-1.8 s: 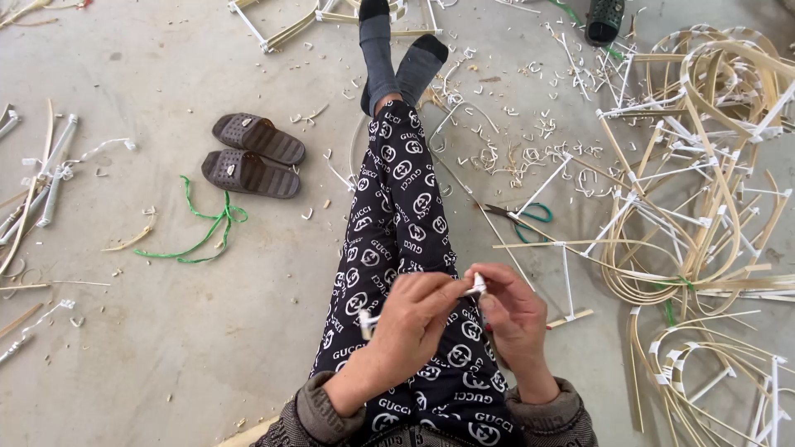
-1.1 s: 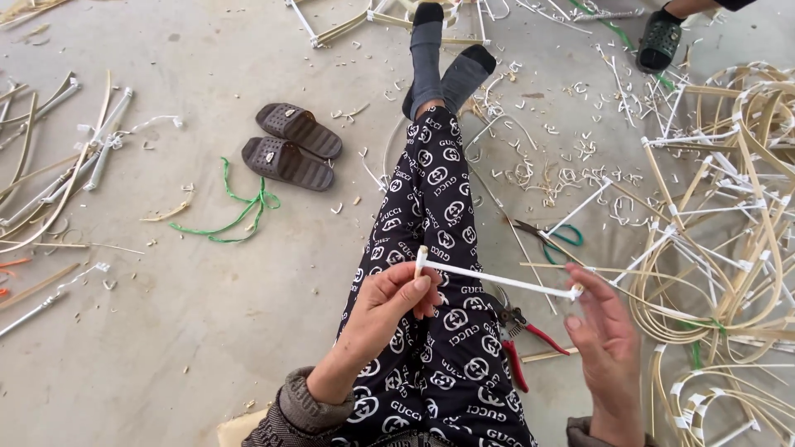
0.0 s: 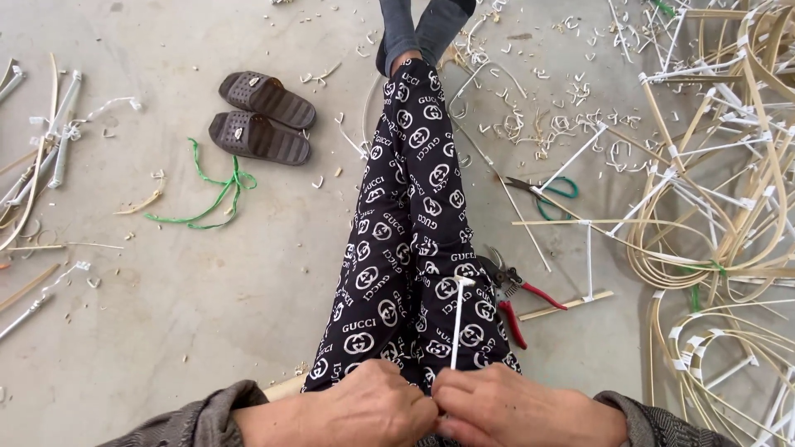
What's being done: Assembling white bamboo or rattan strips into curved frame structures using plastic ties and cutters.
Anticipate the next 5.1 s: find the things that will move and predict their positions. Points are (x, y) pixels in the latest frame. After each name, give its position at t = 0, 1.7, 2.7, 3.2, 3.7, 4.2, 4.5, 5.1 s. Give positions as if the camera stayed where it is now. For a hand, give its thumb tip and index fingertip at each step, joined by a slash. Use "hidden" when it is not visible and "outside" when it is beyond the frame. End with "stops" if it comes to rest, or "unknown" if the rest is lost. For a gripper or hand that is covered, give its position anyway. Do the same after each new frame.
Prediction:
white strip with looped ends: (457, 329) (524, 273) (452, 259) (456, 260) (463, 324) (470, 321) (465, 315) (455, 323)
short bamboo stub: hidden hidden hidden (452, 254) (466, 328) (472, 321) (467, 315) (460, 325)
left hand: (420, 431)/(401, 422) (305, 310)/(313, 306) (380, 220)/(393, 202) (422, 248)/(447, 229) (452, 305)/(453, 323) (450, 310)/(454, 330) (441, 304)/(447, 323) (436, 301)/(439, 324)
right hand: (446, 432)/(452, 415) (533, 363)/(525, 367) (535, 290)/(521, 256) (475, 275)/(465, 259) (480, 328)/(460, 324) (488, 324)/(459, 327) (483, 315)/(457, 322) (440, 327)/(456, 311)

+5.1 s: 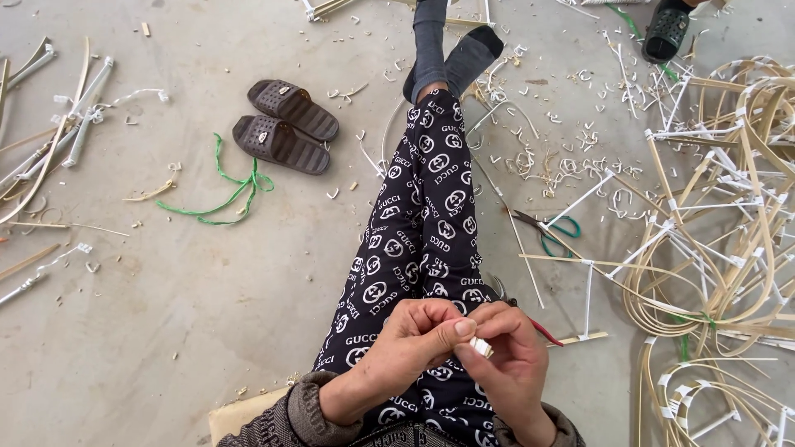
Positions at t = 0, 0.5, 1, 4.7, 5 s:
white strip with looped ends: (479, 346) (450, 326) (465, 316) (476, 338) (477, 329)
short bamboo stub: (484, 349) (475, 331) (468, 317) hidden hidden
left hand: (465, 322)/(465, 345) (434, 312)/(435, 331) (442, 305)/(440, 318) (447, 314)/(448, 328) (442, 308)/(439, 325)
right hand: (463, 348)/(480, 334) (446, 337)/(457, 318) (461, 328)/(464, 311) (484, 345)/(481, 335) (473, 333)/(475, 320)

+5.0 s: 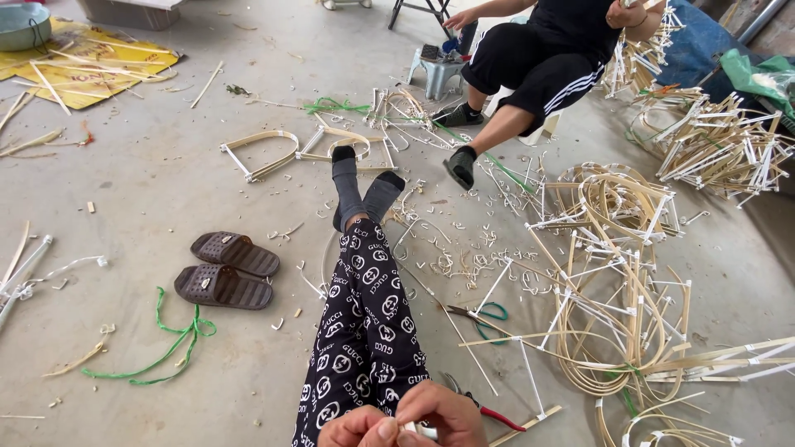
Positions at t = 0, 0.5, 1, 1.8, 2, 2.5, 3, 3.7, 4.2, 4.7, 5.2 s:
white strip with looped ends: (420, 430) (399, 442) (424, 432) (408, 384) (405, 375) (402, 401) (396, 404) (405, 415) (399, 415) (394, 407) (396, 390)
short bamboo stub: hidden hidden hidden (409, 370) (405, 374) (406, 388) (406, 402) (414, 413) (416, 416) (414, 405) (402, 393)
left hand: (387, 420)/(388, 441) (386, 428)/(383, 426) (405, 414)/(406, 435) (390, 381)/(387, 350) (407, 395)/(406, 367) (403, 408)/(406, 393) (403, 409)/(402, 397) (415, 425)/(406, 415) (413, 428)/(408, 408) (411, 416)/(411, 403) (400, 396)/(400, 384)
right hand: (409, 430)/(410, 418) outside/(407, 429) (416, 443)/(424, 437) (424, 390)/(423, 378) (419, 385)/(419, 373) (418, 405)/(424, 393) (424, 411)/(421, 395) (429, 414)/(434, 416) (427, 417)/(427, 423) (433, 404)/(437, 415) (418, 401)/(418, 418)

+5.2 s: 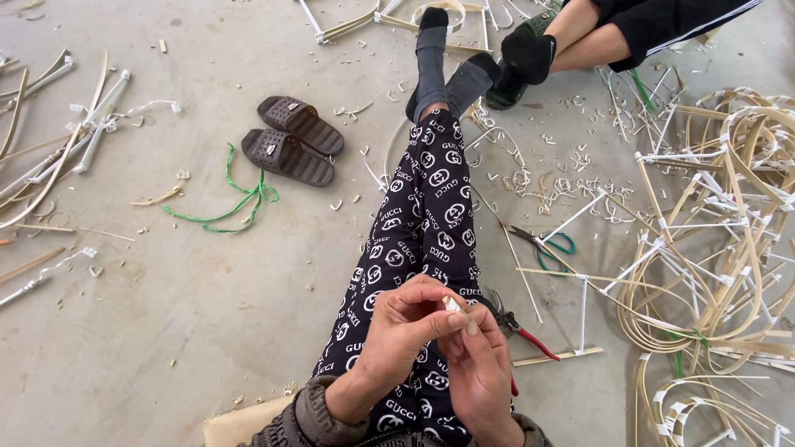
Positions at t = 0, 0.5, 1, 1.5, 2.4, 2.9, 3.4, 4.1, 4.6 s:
white strip with looped ends: (452, 307) (455, 309) (460, 310) (503, 275) (477, 286) (447, 321) (398, 304) (400, 300) (432, 320)
short bamboo stub: (458, 312) (463, 313) (469, 313) (467, 328) (467, 324) (468, 326) (468, 327) (474, 328) (472, 312)
left hand: (457, 315)/(459, 303) (455, 320)/(467, 301) (455, 321)/(465, 292) (452, 331)/(462, 309) (452, 332)/(459, 311) (465, 336)/(469, 315) (463, 335)/(463, 320) (471, 362)/(471, 345) (452, 315)/(466, 298)
right hand: (472, 323)/(468, 338) (471, 324)/(471, 313) (472, 326)/(479, 318) (466, 338)/(476, 336) (468, 328)/(470, 331) (483, 326)/(481, 331) (487, 324)/(485, 333) (480, 326)/(481, 331) (489, 308)/(482, 315)

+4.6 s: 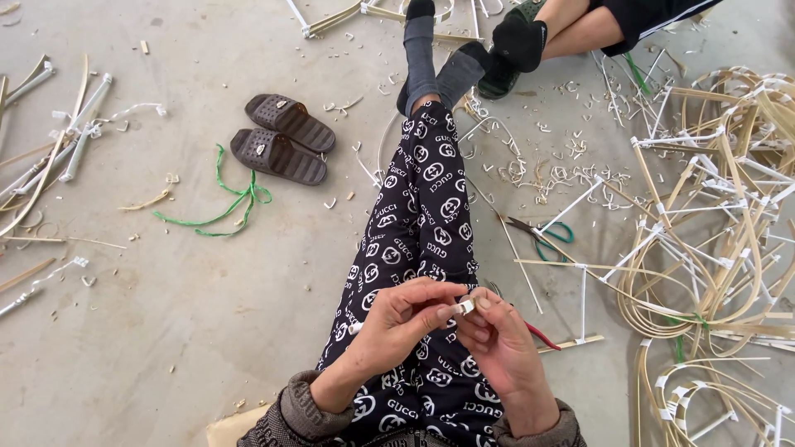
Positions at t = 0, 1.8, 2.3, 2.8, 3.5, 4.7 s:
white strip with looped ends: (429, 314) (439, 330) hidden hidden hidden (461, 320)
left hand: (448, 309)/(463, 291) (414, 349)/(417, 349) unknown
right hand: (486, 300)/(480, 307) (439, 362)/(446, 364) unknown

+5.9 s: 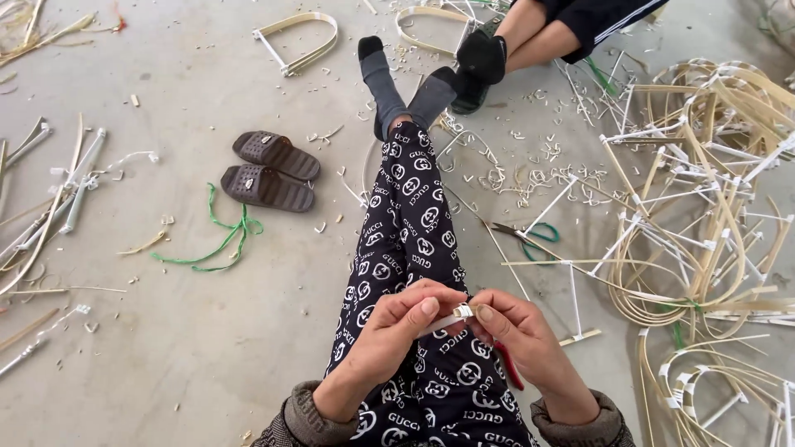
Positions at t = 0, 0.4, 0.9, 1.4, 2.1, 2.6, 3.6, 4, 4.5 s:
white strip with looped ends: (441, 323) (457, 304) (478, 326) (500, 350) (449, 284) (372, 318) (430, 355) (444, 367) (433, 363)
short bamboo stub: (471, 310) (460, 288) hidden hidden (162, 173) (162, 173) hidden hidden hidden
left hand: (435, 302)/(463, 303) (449, 306)/(453, 273) (447, 325)/(434, 316) (336, 316)/(328, 335) (448, 300)/(453, 279) (448, 301)/(457, 295) (475, 373)/(482, 365) (499, 387)/(506, 380) (507, 360)/(511, 354)
right hand: (481, 311)/(467, 323) (488, 305)/(477, 289) (452, 331)/(456, 314) (523, 327)/(520, 320) (448, 280)/(456, 270) (461, 287)/(477, 286) (496, 359)/(486, 363) (541, 346)/(531, 341) (533, 383)/(531, 370)

